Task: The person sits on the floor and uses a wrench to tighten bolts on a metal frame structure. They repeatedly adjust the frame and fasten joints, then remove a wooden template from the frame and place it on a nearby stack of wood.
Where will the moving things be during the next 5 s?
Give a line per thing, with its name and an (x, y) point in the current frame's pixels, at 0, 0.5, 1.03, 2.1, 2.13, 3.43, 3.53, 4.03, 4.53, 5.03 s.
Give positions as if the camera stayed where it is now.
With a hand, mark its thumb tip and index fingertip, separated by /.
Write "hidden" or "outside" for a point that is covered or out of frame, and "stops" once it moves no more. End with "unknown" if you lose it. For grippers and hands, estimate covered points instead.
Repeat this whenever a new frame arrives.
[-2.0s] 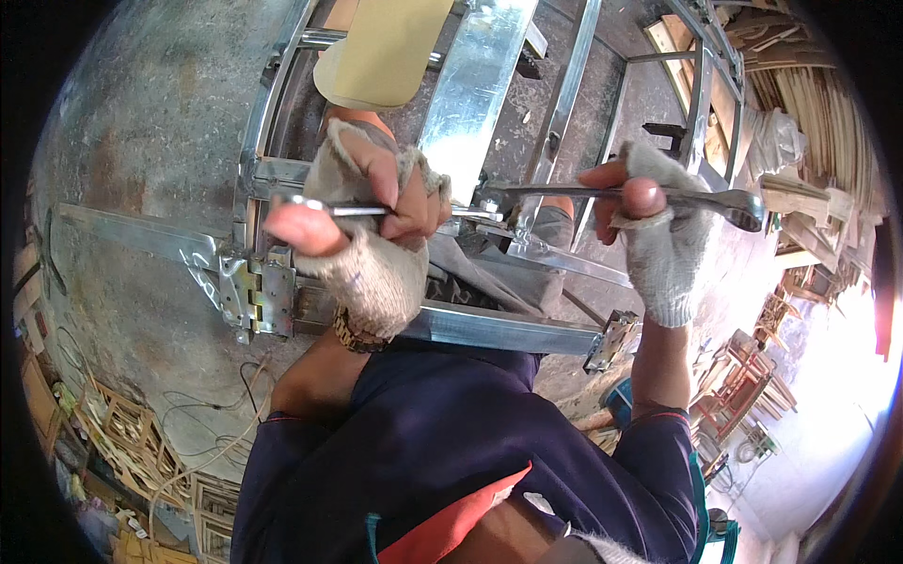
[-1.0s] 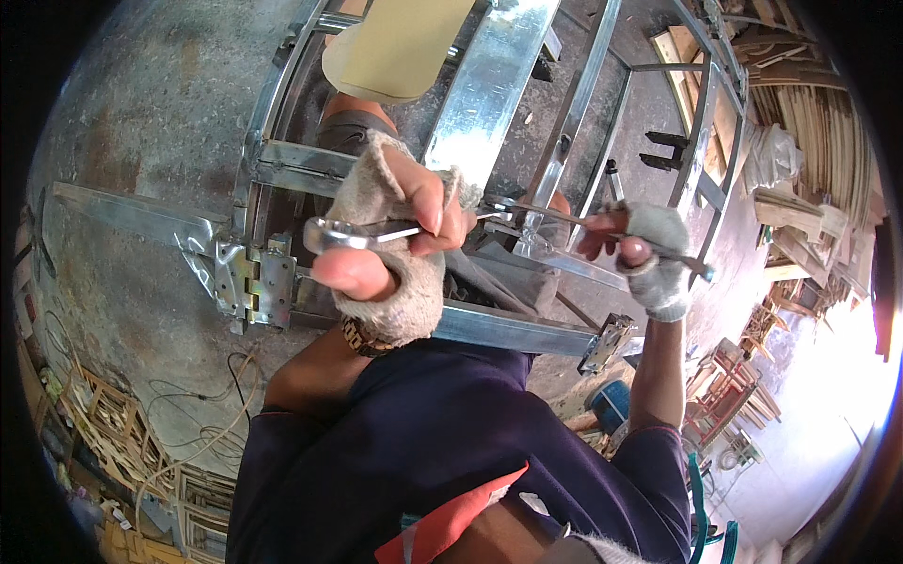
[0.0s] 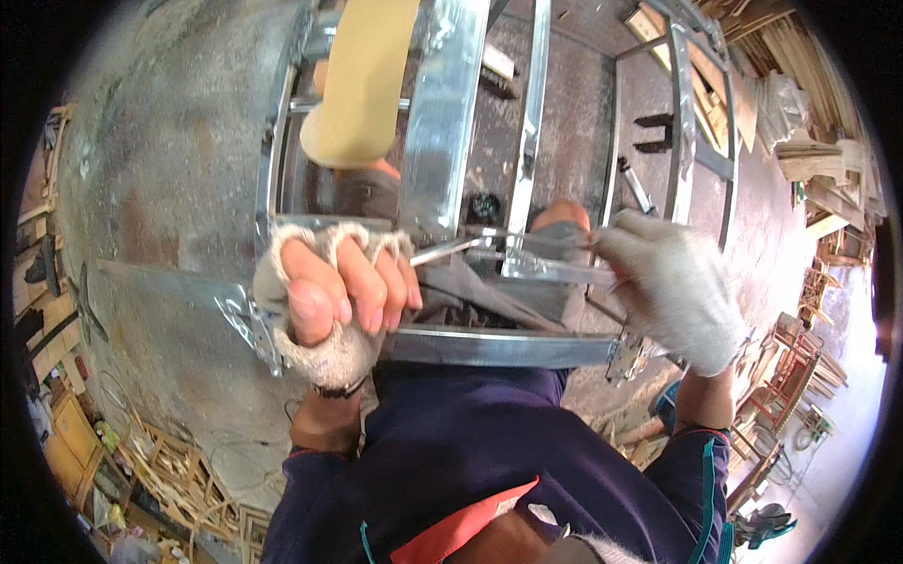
small silver combination wrench: (395, 265) (414, 263) (414, 267) (399, 274) (399, 273) (400, 265) (399, 266) (396, 266) (381, 255) (392, 231)
long dark steel wrench: (581, 247) (578, 255) (574, 255) (593, 230) (593, 230) (590, 237) (590, 236) (581, 253) (580, 239) (586, 235)
left hand: (276, 297)/(332, 308) (333, 373)/(332, 343) (375, 402)/(316, 363) (286, 327)/(310, 354) (286, 326)/(310, 355) (297, 323)/(309, 349) (296, 322)/(307, 347) (293, 318)/(309, 341) (221, 239)/(297, 281) (238, 135)/(296, 207)
right hand: (617, 266)/(615, 251) (588, 262)/(606, 250) (592, 264)/(609, 252) (685, 244)/(672, 238) (685, 245)/(672, 239) (673, 246)/(665, 235) (674, 247)/(666, 237) (641, 300)/(645, 270) (648, 257)/(654, 211) (652, 246)/(653, 208)

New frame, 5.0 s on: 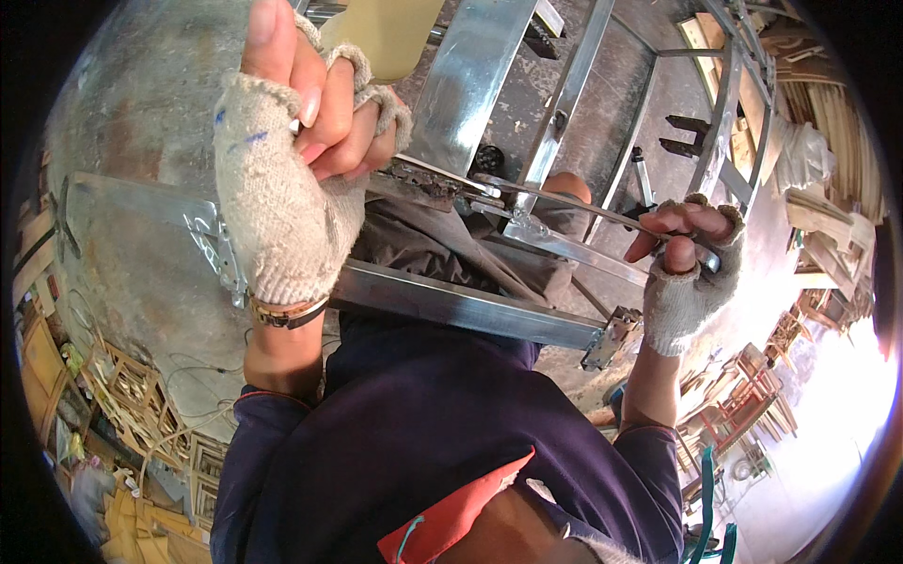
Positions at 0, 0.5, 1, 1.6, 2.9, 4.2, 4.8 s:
small silver combination wrench: (402, 159) (394, 193) (394, 203) (303, 231) (363, 286) hidden (408, 296)
long dark steel wrench: (607, 214) (606, 217) (603, 225) (606, 232) (682, 307) (594, 392) (671, 326)
left hand: (237, 21)/(290, 112) (221, 82)/(278, 185) (251, 127)/(278, 222) (49, 267)/(108, 319) (111, 151)/(184, 270) (539, 363)/(565, 337) (371, 369)/(403, 296)
right hand: (675, 246)/(680, 207) (669, 254)/(673, 213) (671, 280)/(677, 228) (658, 283)/(655, 243) (749, 375)/(744, 331) (549, 392)/(569, 348) (727, 463)/(712, 380)

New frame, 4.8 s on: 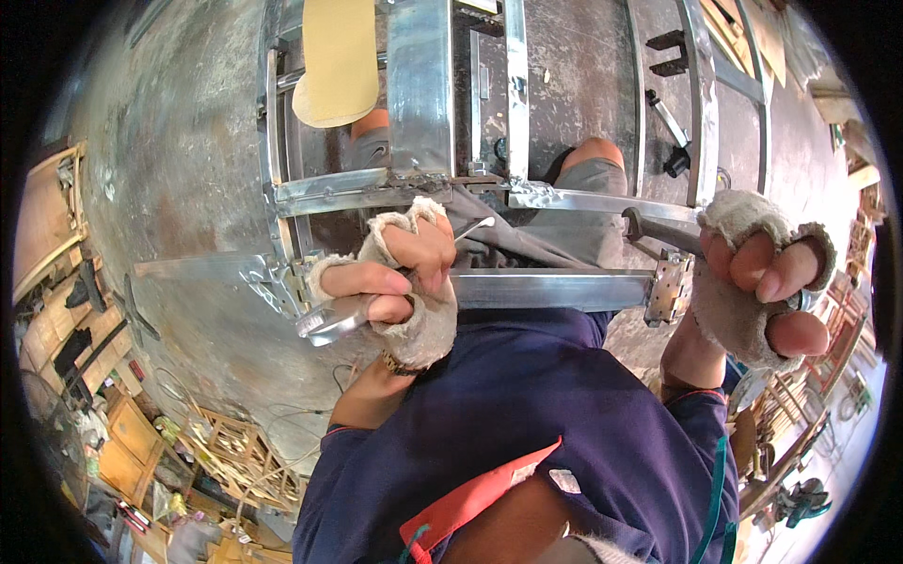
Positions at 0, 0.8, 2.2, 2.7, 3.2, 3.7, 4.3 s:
small silver combination wrench: (402, 279) (406, 281) (441, 277) (439, 267) (435, 266) (404, 281) (389, 275)
long dark steel wrench: (694, 244) (672, 222) (647, 163) (653, 166) (650, 169) (581, 156) (432, 148)
left hand: (378, 347)/(402, 281) (392, 370)/(422, 292) (398, 427)/(434, 325) (386, 418)/(435, 318) (381, 403)/(437, 288) (368, 394)/(440, 268) (343, 369)/(425, 268)
right hand: (805, 398)/(761, 294) (802, 349)/(750, 298) (784, 202)/(739, 195) (783, 222)/(735, 217) (803, 225)/(745, 223) (541, 91)/(540, 130) (405, 60)/(376, 92)

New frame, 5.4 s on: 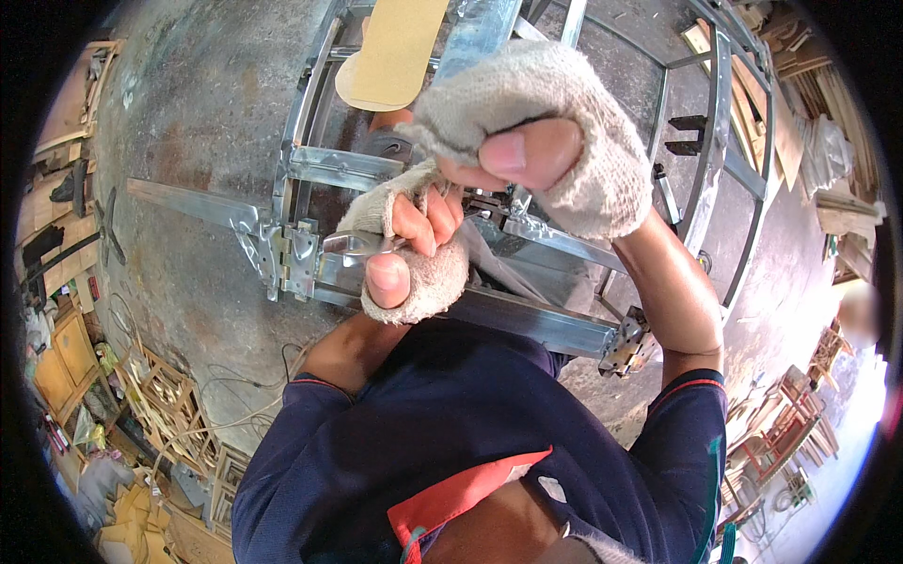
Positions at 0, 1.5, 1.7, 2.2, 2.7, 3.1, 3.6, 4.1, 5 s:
small silver combination wrench: (378, 244) (379, 251) (386, 275) (454, 236) (454, 274) (362, 171) (312, 128) (413, 312) (411, 372)
long dark steel wrench: hidden hidden hidden (503, 166) (523, 198) (587, 151) (665, 97) hidden hidden
left hand: (357, 281)/(423, 251) (425, 276)/(423, 262) (440, 323)/(404, 297) (412, 406)/(411, 361) (390, 406)/(412, 377) (265, 238)/(265, 224) (192, 52)/(190, 120) (327, 184)/(331, 234) (350, 276)/(365, 306)
right hand: (479, 156)/(419, 132) (513, 202)/(452, 187) (510, 204)/(475, 175) (550, 301)/(538, 273) (590, 323)/(551, 334) (686, 263)/(673, 274) (659, 113)/(647, 89) (494, 158)/(502, 150) (500, 147)/(522, 152)

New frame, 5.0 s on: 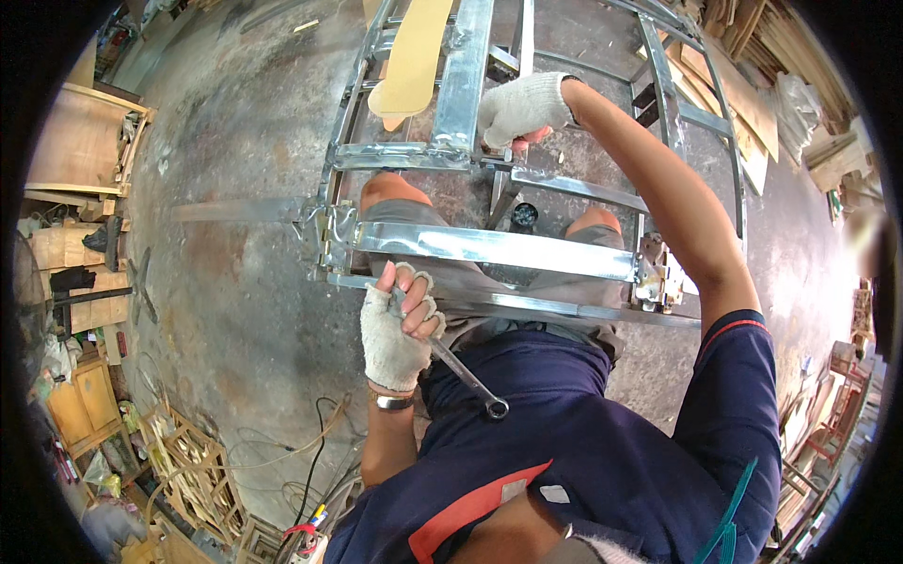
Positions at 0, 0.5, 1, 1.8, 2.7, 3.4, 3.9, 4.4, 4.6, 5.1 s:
small silver combination wrench: (449, 358) (449, 359) (437, 359) (436, 353) (442, 352) (449, 356) (448, 352) (447, 351) (440, 354) (418, 332)
left hand: (385, 265)/(400, 289) (383, 273)/(401, 292) (370, 283)/(388, 299) (369, 273)/(388, 291) (381, 278)/(400, 295) (388, 283)/(405, 297) (388, 277)/(405, 292) (388, 274)/(405, 291) (385, 271)/(400, 290) (368, 258)/(387, 268)
right hand: (496, 147)/(515, 149) (488, 149)/(513, 148) (492, 144)/(514, 144) (493, 141)/(510, 144) (491, 140)/(512, 144) (492, 141)/(514, 142) (499, 138)/(515, 142) (509, 112)/(518, 109) (534, 134)/(539, 128) (625, 425)/(636, 415)

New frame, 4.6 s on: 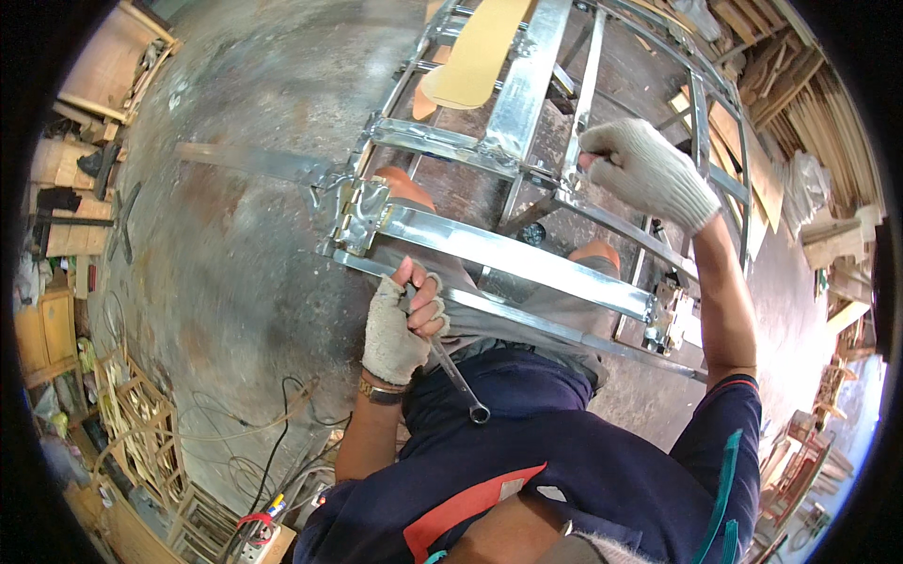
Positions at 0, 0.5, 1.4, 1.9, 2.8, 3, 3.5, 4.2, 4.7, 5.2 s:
small silver combination wrench: (443, 358) (424, 331) (451, 366) (490, 366) (512, 176) (514, 170) (508, 145) stops
long dark steel wrench: hidden hidden hidden hidden (605, 399) (715, 405) (598, 115) (616, 163) (533, 106) (616, 182)
left hand: (402, 260)/(414, 284) (387, 242)/(405, 258) (415, 264)/(432, 288) (491, 310)/(494, 334) (505, 193)/(517, 163) (508, 186)/(523, 149) (519, 187)/(512, 97) (529, 193)/(521, 78) (520, 190)/(511, 77) (527, 194)/(518, 80)
right hand: (592, 162)/(594, 157) (615, 456)/(624, 448) (552, 228)/(556, 224) (538, 240)/(539, 233) (604, 400)/(606, 394) (689, 411)/(682, 410) (627, 54)/(616, 94) (651, 152)/(624, 148) (524, 72)/(529, 95) (666, 190)/(638, 185)

